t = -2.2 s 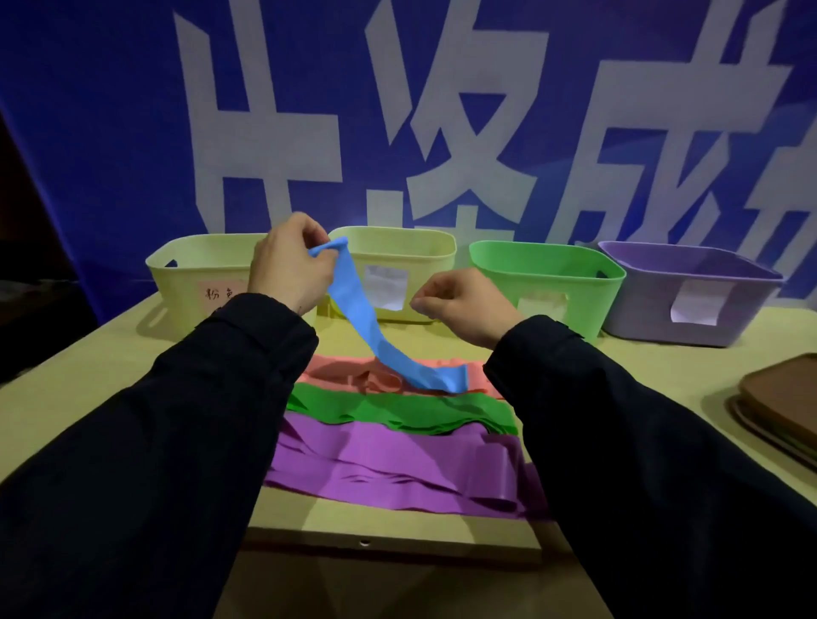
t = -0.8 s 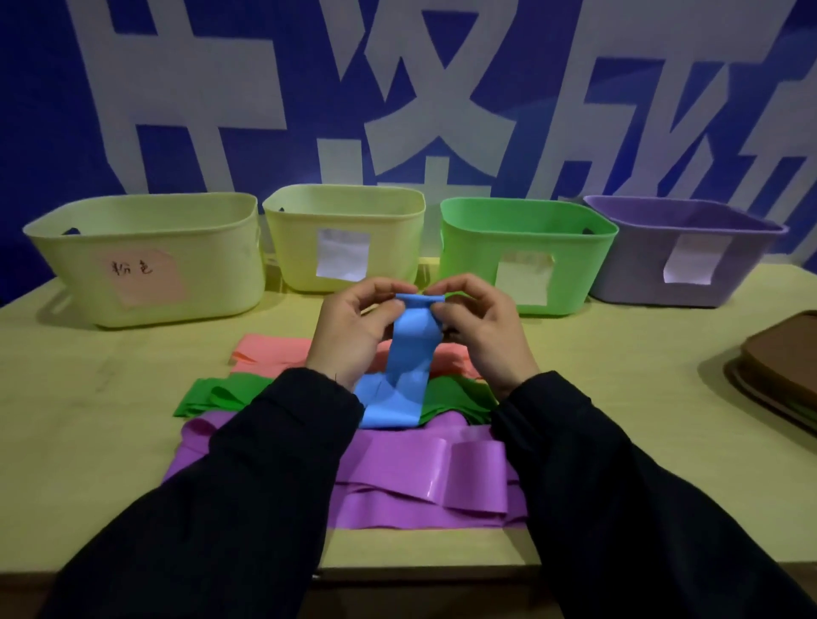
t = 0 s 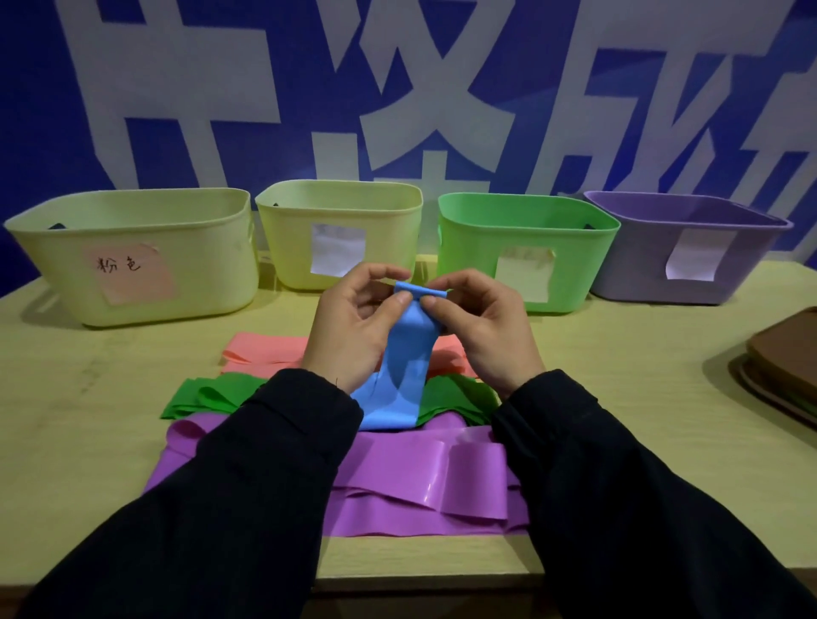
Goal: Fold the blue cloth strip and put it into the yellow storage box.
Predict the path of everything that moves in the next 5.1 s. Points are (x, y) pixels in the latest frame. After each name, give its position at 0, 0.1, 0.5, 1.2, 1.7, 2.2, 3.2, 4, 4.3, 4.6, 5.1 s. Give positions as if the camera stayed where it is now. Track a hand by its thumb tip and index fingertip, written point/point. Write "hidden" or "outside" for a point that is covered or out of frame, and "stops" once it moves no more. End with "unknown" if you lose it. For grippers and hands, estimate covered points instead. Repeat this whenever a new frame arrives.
blue cloth strip: (405, 357) (404, 358) (403, 358) (387, 329) (422, 325) (439, 309) (435, 296) (431, 312) (432, 308) (432, 312) (424, 310)
left hand: (405, 296)/(411, 283) (402, 297)/(411, 288) (412, 294)/(410, 288) (397, 258)/(408, 275) (406, 288)/(426, 291) (407, 287)/(422, 276) (417, 283)/(408, 268) (419, 295)/(403, 274) (407, 285)/(401, 267) (412, 291)/(416, 271) (402, 283)/(410, 273)
right hand: (424, 300)/(426, 294) (423, 299)/(422, 288) (421, 303)/(422, 291) (409, 282)/(409, 286) (424, 287)/(426, 283) (430, 288)/(433, 283) (432, 278)/(434, 283) (426, 298)/(430, 300) (435, 281)/(441, 292) (429, 285)/(437, 299) (429, 300)/(448, 312)

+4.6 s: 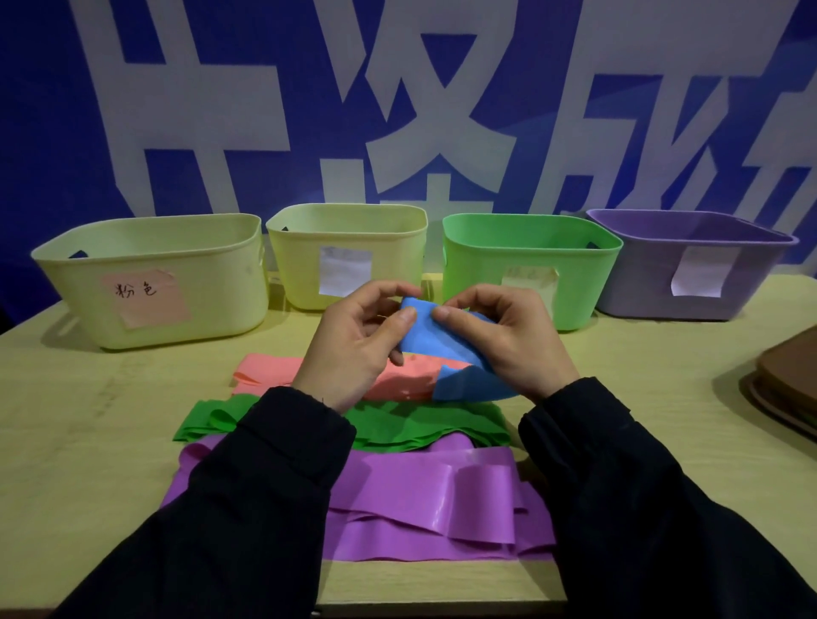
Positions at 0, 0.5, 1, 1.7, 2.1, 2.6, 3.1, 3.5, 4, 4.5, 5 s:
blue cloth strip: (437, 334) (429, 332) (432, 330) (428, 329) (428, 321) (433, 311) (433, 314) (433, 315) (437, 316) (431, 309) (431, 317)
left hand: (417, 313)/(421, 295) (407, 307)/(415, 296) (414, 311)/(411, 294) (402, 307)/(415, 292) (397, 296)/(400, 268) (395, 296)/(389, 275) (405, 306)/(395, 277) (415, 311)/(401, 287) (410, 309)/(398, 285) (406, 299)/(389, 277) (419, 314)/(402, 276)
right hand: (434, 309)/(442, 321) (434, 322)/(452, 334) (435, 315)/(449, 323) (433, 315)/(447, 324) (442, 316)/(450, 322) (458, 293)/(471, 310) (454, 294)/(464, 310) (457, 289)/(474, 313) (457, 290)/(475, 312) (458, 289)/(472, 310) (452, 302)/(462, 310)

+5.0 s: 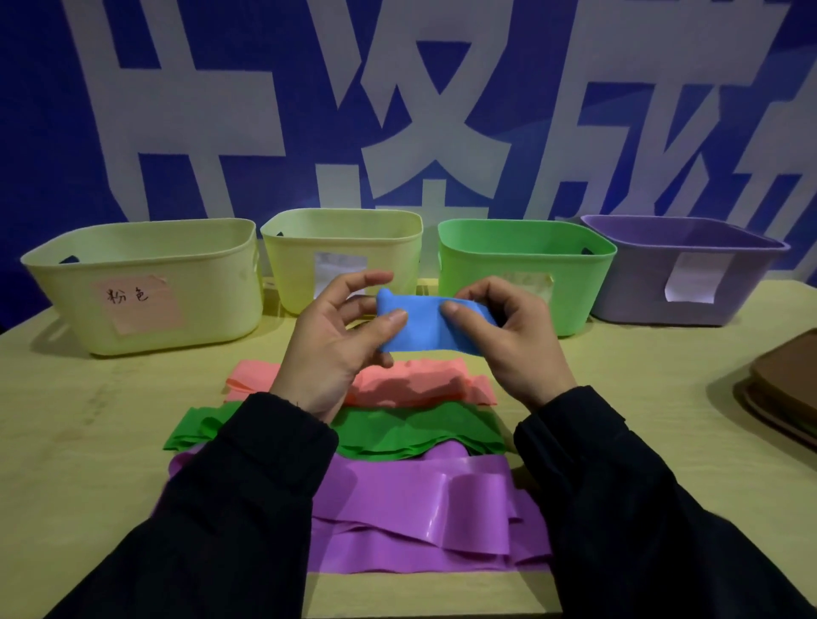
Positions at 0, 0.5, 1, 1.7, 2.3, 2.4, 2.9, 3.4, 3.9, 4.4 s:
left hand: (413, 321)/(396, 282) (396, 308)/(405, 284) (396, 310)/(407, 284) (403, 313)/(408, 289) (389, 309)/(400, 288) (398, 310)/(400, 290) (396, 310)/(399, 284) (400, 314)/(409, 281) (399, 312)/(406, 284) (381, 296)/(380, 271)
right hand: (447, 308)/(457, 317) (438, 310)/(448, 314) (440, 309)/(450, 321) (435, 310)/(448, 320) (436, 313)/(449, 316) (432, 316)/(446, 320) (434, 315)/(444, 321) (431, 313)/(447, 327) (425, 328)/(436, 326) (443, 317)/(453, 311)

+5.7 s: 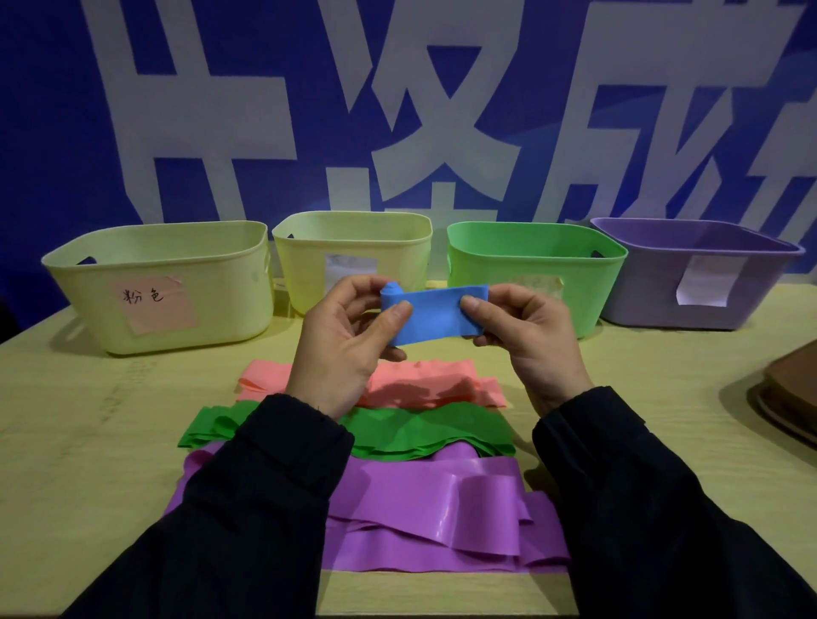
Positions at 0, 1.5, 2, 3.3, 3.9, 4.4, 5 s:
blue cloth strip: (431, 314) (428, 319) (423, 322) (417, 318) (415, 332) (405, 328) (401, 324)
left hand: (403, 306)/(395, 286) (410, 311)/(408, 286) (419, 314)/(407, 280) (406, 316)/(420, 285) (414, 324)/(417, 304) (396, 326)/(399, 317) (408, 322)/(403, 318)
right hand: (466, 303)/(465, 301) (450, 312)/(453, 309) (448, 315)/(444, 312) (437, 320)/(433, 308) (433, 322)/(451, 314) (410, 345)/(418, 325) (422, 339)/(422, 319)

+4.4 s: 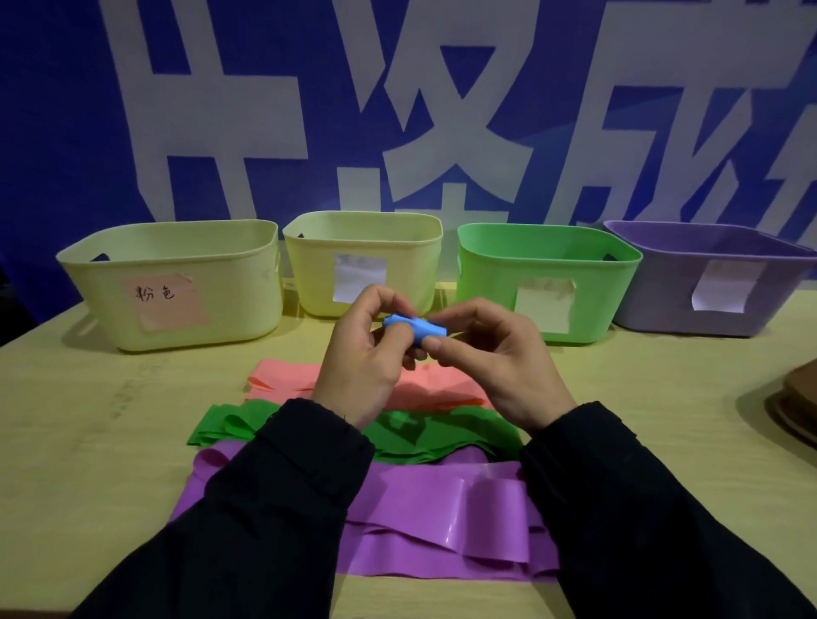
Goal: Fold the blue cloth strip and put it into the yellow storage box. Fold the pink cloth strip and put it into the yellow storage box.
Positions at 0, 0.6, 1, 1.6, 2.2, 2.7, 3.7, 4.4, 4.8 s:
blue cloth strip: (416, 329) (413, 326) (383, 295) (381, 222) hidden hidden hidden hidden hidden
brown box lid: (803, 385) (803, 385) (803, 385) (803, 385) (803, 385) (803, 385) (803, 385) (643, 257) (473, 226)
left hand: (407, 328)/(410, 319) (420, 324)/(414, 320) (392, 296)/(386, 280) (365, 295)/(350, 264) (374, 303)/(364, 276) (381, 316)/(381, 303) (744, 378)/(744, 375) (645, 314)/(601, 280) (375, 251)/(371, 243)
right hand: (421, 347)/(429, 327) (434, 342)/(434, 321) (402, 308)/(399, 293) (392, 235)/(404, 227) (385, 219)/(392, 225) (394, 300)/(402, 310) (776, 374)/(765, 382) outside (603, 153)/(609, 117)

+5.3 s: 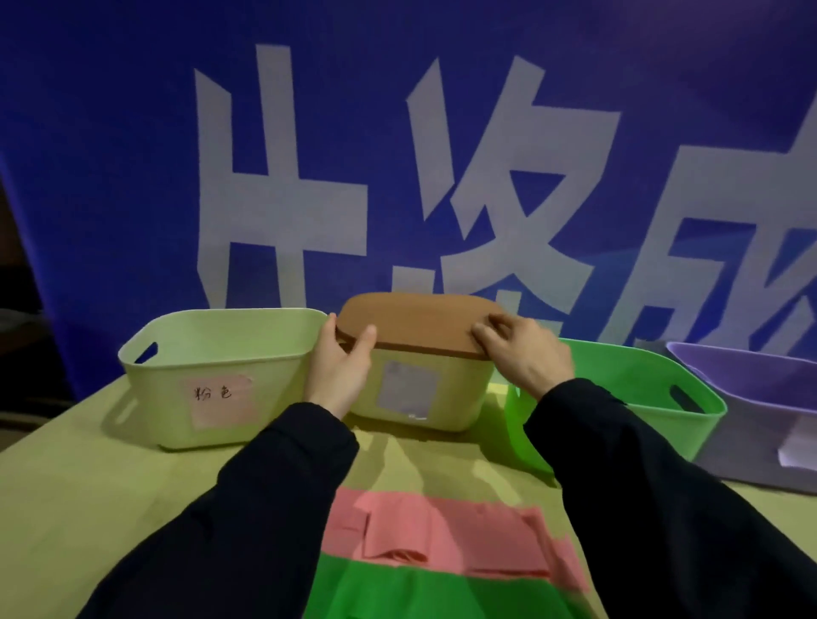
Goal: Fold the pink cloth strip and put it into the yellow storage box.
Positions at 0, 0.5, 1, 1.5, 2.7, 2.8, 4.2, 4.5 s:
brown box lid: (419, 322) (416, 329) (412, 327) (409, 329) (403, 332) (403, 333) (419, 359) (419, 359)
left hand: (370, 323)/(345, 313) (374, 319)/(340, 305) (385, 337)/(343, 315) (387, 337)/(354, 320) (374, 324)/(358, 324) (376, 323)/(360, 317) (355, 432)/(363, 448) (395, 512)/(377, 523)
right hand: (472, 322)/(488, 320) (448, 335)/(473, 329) (444, 367)/(463, 320) (438, 370)/(456, 339) (419, 335)/(427, 333) (415, 328)/(431, 328) (414, 422)/(413, 428) (444, 471)/(440, 472)

